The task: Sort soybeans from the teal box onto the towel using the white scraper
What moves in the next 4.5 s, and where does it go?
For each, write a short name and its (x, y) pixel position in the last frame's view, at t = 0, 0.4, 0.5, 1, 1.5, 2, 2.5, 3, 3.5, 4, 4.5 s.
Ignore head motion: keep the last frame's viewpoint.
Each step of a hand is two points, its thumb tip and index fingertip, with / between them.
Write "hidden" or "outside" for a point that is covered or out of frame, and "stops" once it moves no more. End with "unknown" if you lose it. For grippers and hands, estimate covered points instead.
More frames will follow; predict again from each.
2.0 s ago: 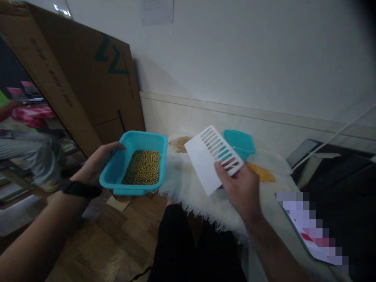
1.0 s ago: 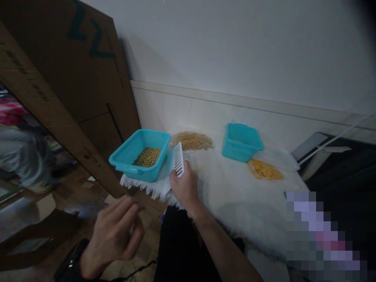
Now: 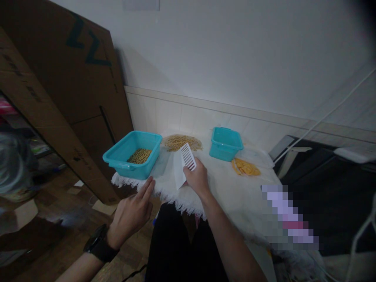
white slotted scraper: (184, 164) (200, 164) (203, 164) (166, 172) (164, 187) (181, 184) (182, 181) (180, 173) (176, 165) (198, 160) (209, 160)
left hand: (146, 200)/(154, 182) (147, 199)/(154, 182) (149, 198)/(155, 182) (185, 213)/(188, 201) (181, 217)/(183, 203) (190, 224)/(198, 206) (187, 212)/(192, 194) (185, 208)/(186, 190) (185, 208)/(185, 196) (184, 207)/(189, 188) (184, 207)/(188, 188)
right hand: (187, 167)/(187, 166) (202, 167)/(202, 166) (204, 167)/(205, 166) (175, 180)/(167, 170) (177, 198)/(170, 190) (193, 195)/(183, 185) (194, 192)/(186, 180) (189, 185)/(183, 174) (179, 178)/(177, 165) (200, 164)/(197, 163) (212, 165)/(209, 162)

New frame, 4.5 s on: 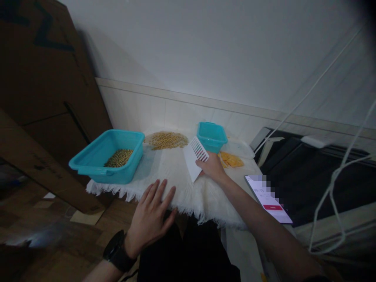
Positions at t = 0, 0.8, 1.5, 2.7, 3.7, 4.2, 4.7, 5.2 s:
white slotted scraper: (195, 157) (192, 158) (187, 158) (199, 146) (198, 147) (200, 151) (211, 157) (199, 165)
left hand: (172, 209)/(175, 189) (171, 208)/(176, 188) (172, 208)/(176, 188) (172, 207)/(175, 187) (172, 207)/(175, 187) (172, 207)/(175, 188) (181, 211)/(183, 190) (205, 232)/(214, 206)
right hand: (199, 162)/(196, 159) (195, 162)/(192, 159) (189, 164)/(187, 162) (206, 153)/(201, 152) (205, 152)/(200, 149) (207, 155)/(201, 153) (218, 163)/(214, 159) (209, 169)/(211, 166)

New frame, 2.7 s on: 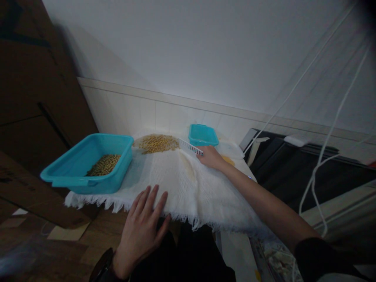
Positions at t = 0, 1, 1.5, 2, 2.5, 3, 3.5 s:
white slotted scraper: (191, 149) (190, 150) (192, 154) (204, 159) (192, 168) (188, 155) (181, 164)
left hand: (165, 215)/(168, 193) (165, 215)/(168, 194) (165, 215)/(168, 194) (175, 219)/(176, 196) (200, 239)/(208, 210) (197, 243)/(209, 211) (188, 241)/(201, 208)
right hand: (199, 155)/(194, 154) (198, 155)/(192, 152) (200, 158)/(194, 155) (211, 165)/(206, 161) (202, 172)/(203, 169) (195, 159)/(197, 156) (182, 167)/(184, 166)

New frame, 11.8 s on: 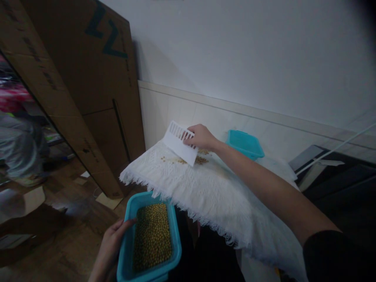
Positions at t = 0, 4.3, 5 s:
white slotted scraper: (181, 143) (254, 160) (219, 164)
right hand: (186, 144)/(185, 143) (264, 156)/(264, 161) (223, 156)/(221, 157)

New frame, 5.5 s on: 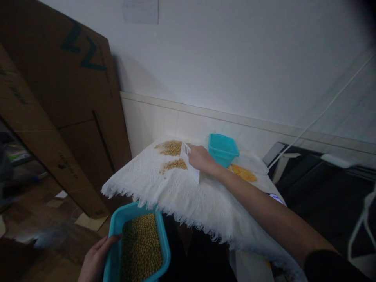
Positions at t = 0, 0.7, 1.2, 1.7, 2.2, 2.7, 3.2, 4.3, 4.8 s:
teal box of soybeans: (137, 243) (133, 243) (135, 242) (138, 240) (138, 239) (143, 238) (146, 239) (147, 242) (148, 242)
white slotted scraper: (190, 161) (180, 157) (168, 156) (169, 165) (164, 165) (177, 155) (186, 162) (182, 175) (172, 170)
left hand: (124, 236)/(121, 235) (118, 239)/(114, 240) (118, 235)/(115, 237) (120, 235)/(118, 237) (120, 235)/(115, 240) (126, 234)/(121, 239) (130, 234)/(124, 240) (131, 235)/(125, 244) (131, 235)/(127, 242)
right hand: (190, 156)/(188, 157) (183, 155)/(184, 153) (172, 155)/(171, 154) (176, 163)/(177, 164) (169, 163)/(167, 163) (184, 158)/(180, 155) (192, 169)/(189, 167) (183, 167)/(183, 167) (171, 162)/(174, 164)

